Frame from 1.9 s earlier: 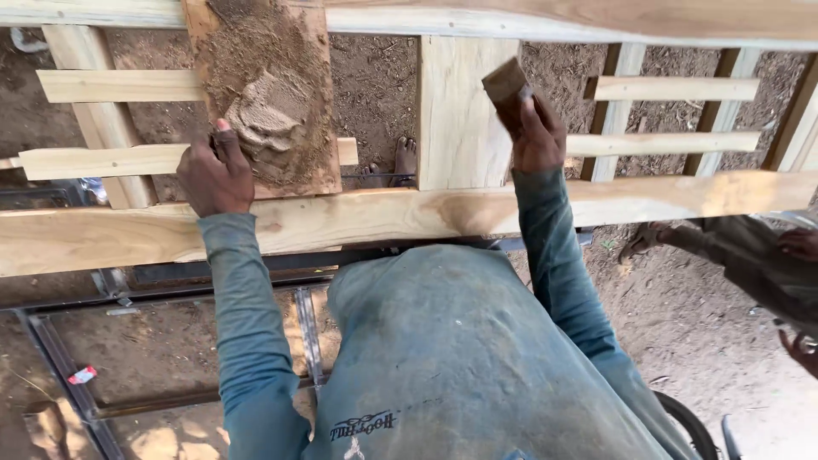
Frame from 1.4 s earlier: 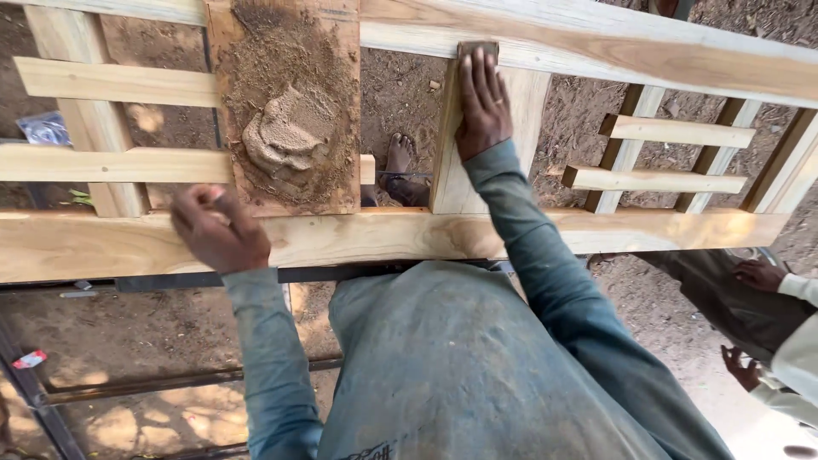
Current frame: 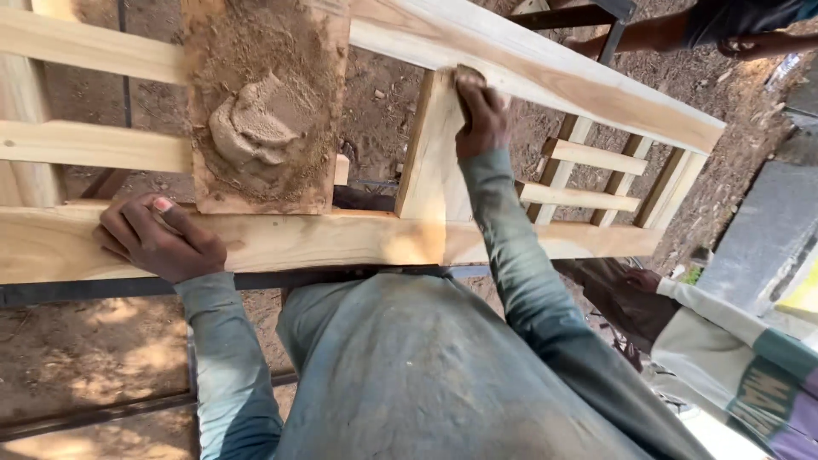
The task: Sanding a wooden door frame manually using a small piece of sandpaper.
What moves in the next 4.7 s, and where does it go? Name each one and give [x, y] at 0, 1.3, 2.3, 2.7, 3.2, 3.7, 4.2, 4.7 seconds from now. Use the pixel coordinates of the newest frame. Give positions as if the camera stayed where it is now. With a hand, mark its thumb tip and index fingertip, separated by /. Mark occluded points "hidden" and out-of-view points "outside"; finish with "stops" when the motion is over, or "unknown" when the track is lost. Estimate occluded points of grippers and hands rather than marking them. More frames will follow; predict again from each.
small flat rectangular scraper: [468, 75] [484, 63] [507, 74] [508, 68] [527, 57] [537, 84] [441, 54] [465, 107]
right hand: [471, 102]/[461, 79] [486, 61]/[493, 63] [509, 116]/[497, 91] [527, 58]/[506, 50] [546, 64]/[519, 60] [552, 83]/[547, 98] [440, 41]/[437, 55] [481, 116]/[479, 95]

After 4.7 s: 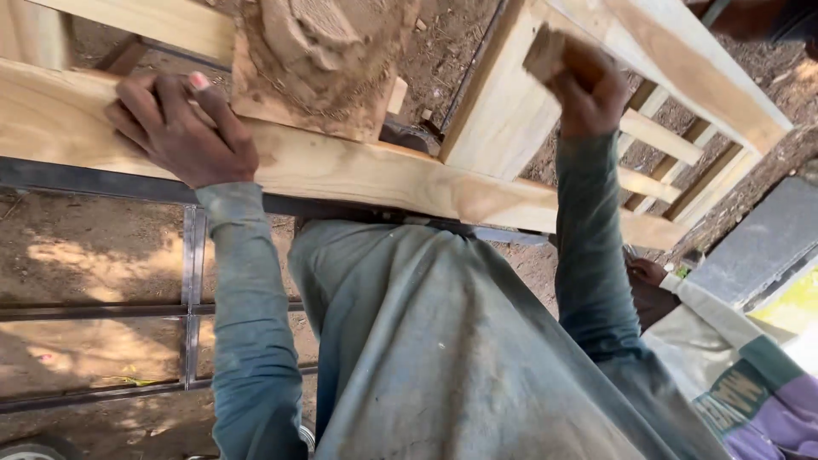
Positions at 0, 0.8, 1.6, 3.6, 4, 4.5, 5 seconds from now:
small flat rectangular scraper: [547, 55] [472, 169] [488, 183] [498, 189] [511, 190] [536, 184] [476, 172]
right hand: [564, 69]/[566, 44] [471, 199]/[463, 170] [475, 205]/[476, 186] [502, 217]/[494, 195] [511, 213]/[508, 191] [538, 183]/[537, 176] [475, 175]/[472, 164]

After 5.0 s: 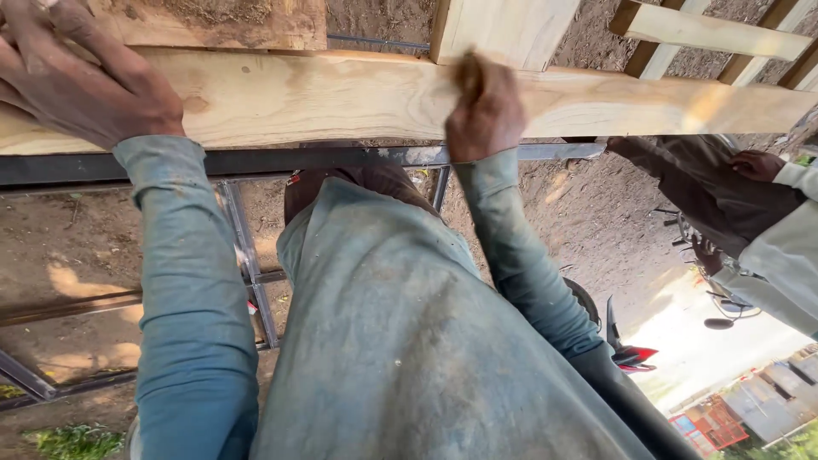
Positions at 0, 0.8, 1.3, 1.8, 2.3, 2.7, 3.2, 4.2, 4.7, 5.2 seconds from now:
small flat rectangular scraper: [469, 72] [555, 58] [544, 53] [539, 62] [534, 72] [548, 76] [514, 91] [516, 76] [526, 71] outside
left hand: [68, 15]/outside [58, 19]/[75, 16] [60, 19]/outside [51, 20]/[61, 13] [70, 21]/[100, 35] [66, 10]/[85, 33] [81, 15]/[90, 32] [74, 6]/outside [103, 15]/[25, 13] outside/[115, 16]
right hand: [468, 76]/[463, 62] [553, 66]/[553, 62] [535, 63]/[536, 63] [596, 56]/[589, 63] [561, 74]/[536, 63] [558, 102]/[541, 82] [522, 98]/[517, 82] [514, 87]/[508, 75] [529, 67]/[528, 64] [408, 4]/outside

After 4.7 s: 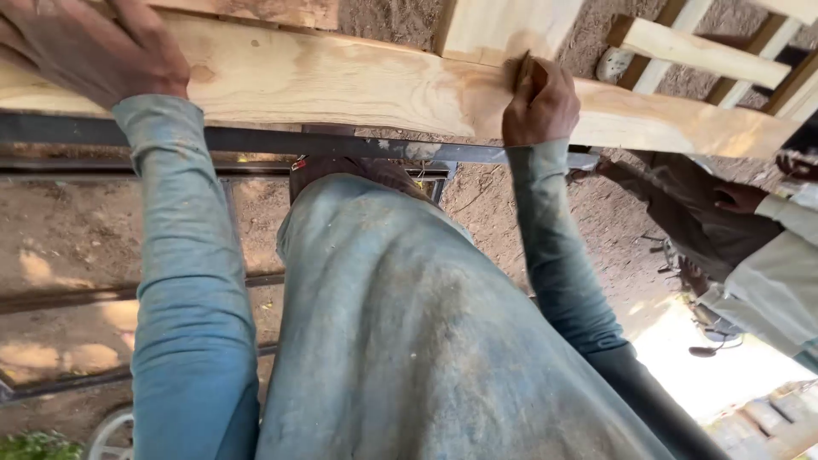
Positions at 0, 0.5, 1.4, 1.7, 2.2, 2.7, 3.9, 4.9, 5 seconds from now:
small flat rectangular scraper: [527, 70] outside outside outside outside outside outside outside outside
left hand: outside outside outside outside outside outside outside [346, 59]/outside [342, 52]/outside
right hand: [530, 66]/[529, 63] outside outside outside outside outside outside outside outside

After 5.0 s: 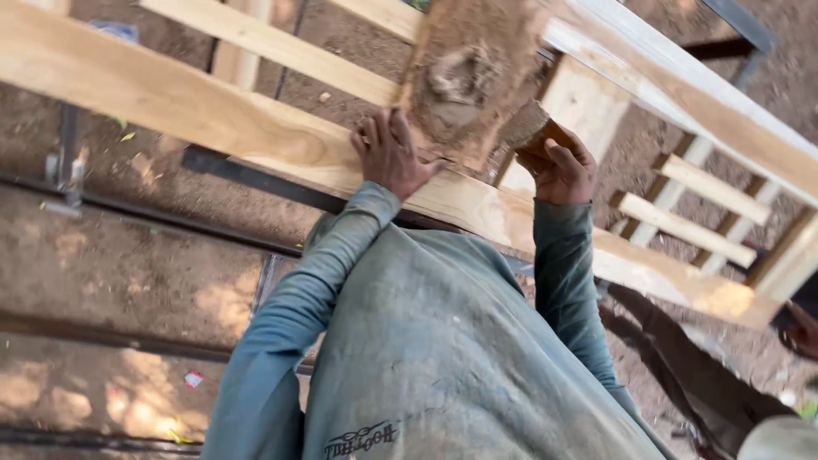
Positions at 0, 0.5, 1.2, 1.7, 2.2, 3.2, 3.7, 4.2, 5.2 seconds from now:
small flat rectangular scraper: [532, 129] [539, 148] [436, 74] [459, 124] [471, 76] [473, 101] [470, 79] [496, 49] [465, 121]
putty-stained wooden mixing board: [473, 64] [473, 64] [473, 64] [491, 48] [487, 53] [486, 51] [483, 49] [488, 55] [494, 47]
lump of brown wood putty: [461, 75] [461, 75] [435, 84] [466, 81] [461, 84] [465, 84] [460, 89] [473, 77] [490, 70]
left hand: [447, 167]/[400, 111] [446, 163]/[403, 112] [437, 158]/[400, 85] [450, 142]/[405, 97] [431, 137]/[404, 102] [441, 154]/[404, 94] [432, 138]/[406, 102] [409, 116]/[404, 94] [436, 150]/[407, 95]
right hand: [553, 145]/[548, 124] [559, 166]/[557, 146] [455, 74]/[439, 54] [478, 120]/[454, 116] [489, 77]/[463, 83] [490, 108]/[464, 108] [488, 80]/[462, 80] [515, 35]/[499, 40] [480, 144]/[462, 119]

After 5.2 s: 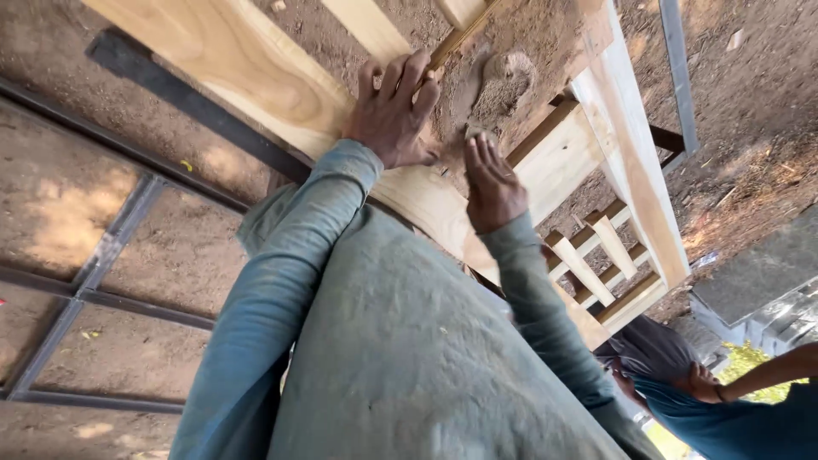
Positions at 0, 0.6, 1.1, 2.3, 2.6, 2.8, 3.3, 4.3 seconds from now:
small flat rectangular scraper: [476, 135] [480, 125] [503, 118] [464, 147] [516, 90] [484, 138] [491, 126] [492, 103]
putty-stained wooden mixing board: [518, 64] [514, 67] [524, 75] [512, 88] [509, 89] [510, 85] [511, 95] [503, 76]
lump of brown wood putty: [504, 84] [489, 88] [500, 83] [489, 95] [485, 97] [495, 92] [507, 102] [486, 85]
left hand: [430, 149]/[428, 83] [432, 143]/[431, 84] [436, 129]/[429, 79] [415, 115]/[429, 83] [431, 156]/[425, 81] [420, 123]/[423, 81] [430, 147]/[425, 87] [435, 149]/[414, 84]
right hand: [482, 164]/[474, 133] [510, 143]/[479, 117] [527, 128]/[500, 120] [495, 159]/[468, 140] [539, 104]/[523, 85] [519, 142]/[490, 128] [478, 164]/[481, 128] [509, 126]/[493, 106]

